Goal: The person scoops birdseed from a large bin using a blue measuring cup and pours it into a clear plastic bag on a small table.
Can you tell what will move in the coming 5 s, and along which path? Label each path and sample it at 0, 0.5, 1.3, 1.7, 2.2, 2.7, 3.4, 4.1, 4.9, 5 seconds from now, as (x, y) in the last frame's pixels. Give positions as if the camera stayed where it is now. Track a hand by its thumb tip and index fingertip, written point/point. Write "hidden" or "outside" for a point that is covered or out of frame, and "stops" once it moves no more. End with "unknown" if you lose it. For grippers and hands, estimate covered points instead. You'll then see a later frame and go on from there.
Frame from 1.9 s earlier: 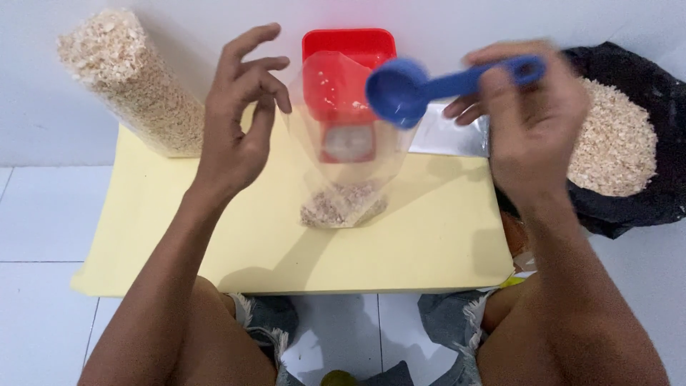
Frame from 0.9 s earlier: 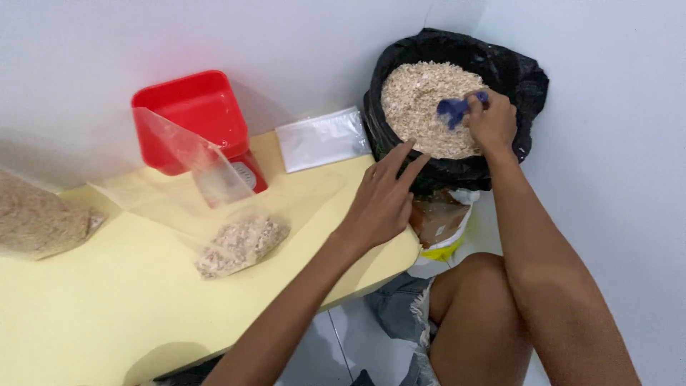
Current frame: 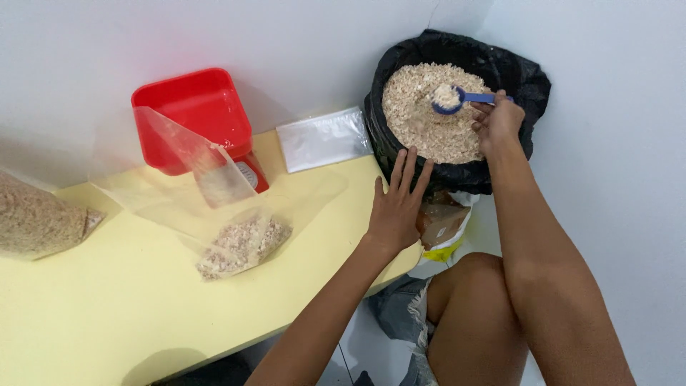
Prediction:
blue plastic measuring scoop: (459, 98) (461, 94) (246, 70) (171, 179) (176, 176) (388, 25) (447, 113) (441, 110) (447, 97) (453, 91)
partly filled clear plastic bag: (204, 203) (204, 203) (204, 203) (195, 222) (194, 217) (216, 186) stops
left hand: (415, 224)/(431, 160) (416, 224)/(437, 166) (92, 220)/(100, 175) (109, 210)/(122, 208) (93, 205)/(111, 207) (98, 226)/(85, 186) (405, 188)/(427, 138) (401, 190)/(424, 145) (399, 191)/(426, 146) (398, 197)/(424, 151)
right hand: (503, 93)/(486, 98) (501, 93)/(485, 95) (319, 57)/(300, 49) (211, 146)/(199, 149) (216, 144)/(209, 147) (446, 20)/outside (455, 105)/(455, 103) (456, 96)/(456, 100) (483, 97)/(470, 100) (488, 95)/(476, 96)

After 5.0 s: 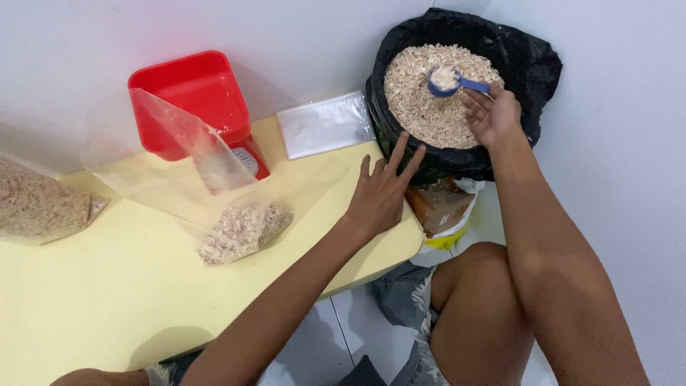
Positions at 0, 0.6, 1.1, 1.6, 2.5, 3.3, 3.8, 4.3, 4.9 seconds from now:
blue plastic measuring scoop: (457, 81) (363, 18) (209, 116) (208, 126) (398, 117) stops
left hand: (395, 195)/(423, 148) (156, 157)/(140, 116) (123, 195)/(128, 190) (116, 193)/(123, 193) (204, 226)/(194, 204) (184, 217)/(182, 212) (193, 216)/(195, 209) (190, 207)/(193, 198) (190, 205)/(193, 197)
right hand: (493, 85)/(481, 86) (419, 19)/(395, 14) (225, 80)/(217, 81) (225, 101)/(209, 101) (331, 132)/(318, 106) (282, 174)/(282, 168) (293, 179)/(292, 173) (292, 176)/(293, 167) (292, 168)/(293, 161)

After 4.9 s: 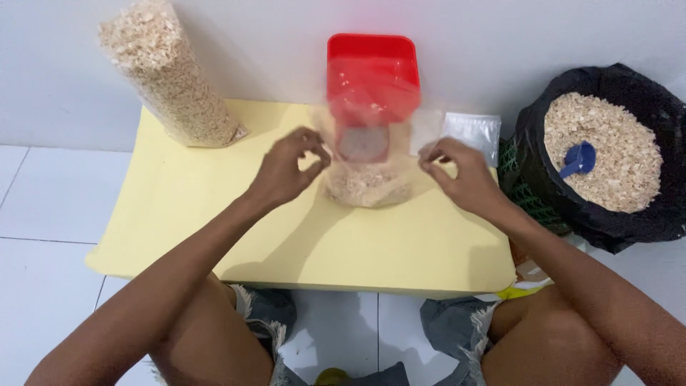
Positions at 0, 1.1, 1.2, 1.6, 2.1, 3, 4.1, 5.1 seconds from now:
blue plastic measuring scoop: (579, 161) (579, 161) (579, 161) (579, 161) (579, 161) (579, 161) (586, 157) (603, 146)
partly filled clear plastic bag: (370, 148) (371, 144) (367, 158) (367, 146) (371, 152) (376, 143) (362, 160) (362, 160)
left hand: (323, 163)/(328, 158) (316, 129)/(318, 128) (323, 145)/(323, 143) (319, 129)/(324, 129) (320, 132)/(325, 117) (324, 127)/(345, 144) (347, 144)/(367, 143) (330, 96)/(322, 99)
right hand: (421, 166)/(424, 160) (435, 132)/(439, 129) (412, 157)/(414, 152) (435, 140)/(437, 139) (428, 142)/(444, 95) (426, 121)/(428, 87) (547, 182)/(549, 176) (613, 146)/(603, 147)

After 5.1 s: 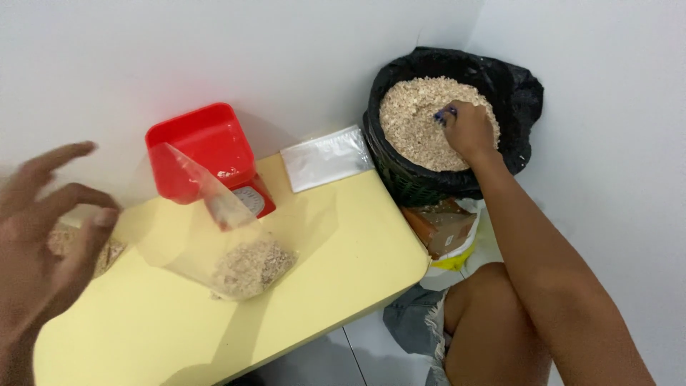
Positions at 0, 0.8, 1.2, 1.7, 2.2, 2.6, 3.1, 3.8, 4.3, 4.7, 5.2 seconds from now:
blue plastic measuring scoop: (443, 115) (442, 116) (453, 103) (469, 92) (343, 82) (222, 155) (216, 175) (421, 60) (439, 119) (437, 101) (435, 106)
partly filled clear plastic bag: (223, 236) (223, 236) (223, 236) (223, 236) (223, 236) (233, 233) (225, 226) (218, 200) stops
left hand: (111, 209)/(117, 209) (421, 212)/(420, 151) (417, 214)/(424, 150) (336, 222)/(352, 186) (145, 228)/(163, 195) (162, 229)/(192, 206) (154, 217)/(171, 221) (184, 262)/(201, 254) (414, 218)/(425, 164) (428, 202)/(434, 146) (423, 207)/(432, 148)
right hand: (448, 112)/(444, 115) (475, 102)/(469, 106) (491, 102)/(477, 103) (500, 90)/(494, 87) (386, 58)/(373, 66) (260, 108)/(259, 118) (247, 144)/(240, 148) (460, 33)/(454, 41) (450, 99)/(451, 106) (433, 105)/(435, 99) (463, 86)/(452, 93)

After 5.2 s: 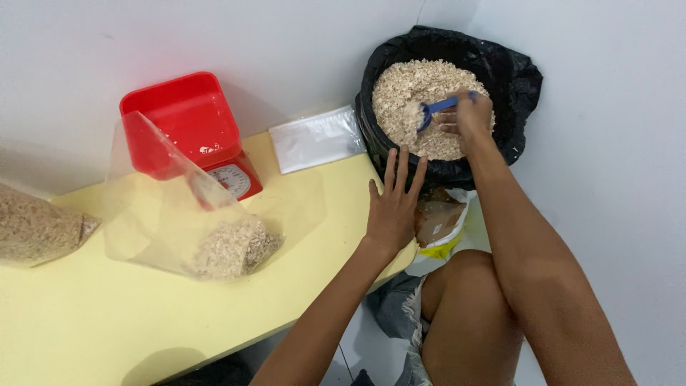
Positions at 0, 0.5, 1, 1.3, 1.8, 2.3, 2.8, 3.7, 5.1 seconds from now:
blue plastic measuring scoop: (431, 109) (445, 97) (453, 60) (389, 33) (197, 129) (199, 168) (280, 99) (423, 119) (428, 96)
partly filled clear plastic bag: (184, 209) (184, 209) (184, 209) (184, 209) (185, 239) (185, 237) (187, 215) stops
left hand: (412, 217)/(426, 159) (411, 217)/(424, 159) (391, 215)/(411, 169) (98, 212)/(100, 164) (114, 237)/(143, 216) (97, 231)/(110, 232) (73, 237)/(100, 234) (407, 221)/(425, 173) (420, 221)/(430, 161)
right hand: (461, 90)/(449, 96) (489, 91)/(469, 95) (500, 60)/(480, 61) (447, 39)/(426, 32) (241, 105)/(235, 99) (221, 146)/(209, 151) (326, 48)/(332, 46) (438, 87)/(433, 102) (467, 87)/(452, 93)

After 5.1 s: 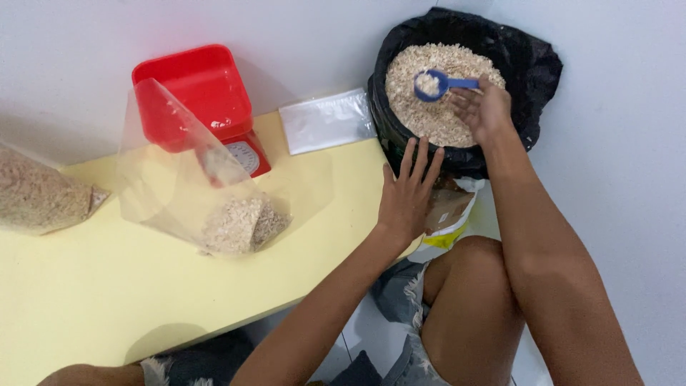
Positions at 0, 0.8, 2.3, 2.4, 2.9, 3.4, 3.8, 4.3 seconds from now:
blue plastic measuring scoop: (443, 84) (266, 35) (209, 158) (209, 150) (192, 141) (181, 127) (174, 140) (171, 165)
partly filled clear plastic bag: (195, 182) (195, 182) (194, 207) (195, 207) (184, 195) (163, 190) (170, 197) (168, 209)
left hand: (428, 212)/(442, 151) (105, 224)/(107, 154) (159, 189)/(115, 208) (165, 181)/(114, 206) (77, 189)/(82, 229) (22, 212)/(84, 219) (41, 180)/(58, 230) (89, 170)/(89, 219)
right hand: (484, 76)/(468, 81) (328, 28)/(301, 18) (227, 154)/(222, 147) (235, 148)/(225, 143) (230, 139)/(227, 134) (231, 119)/(225, 117) (220, 132)/(219, 129) (213, 153)/(217, 152)

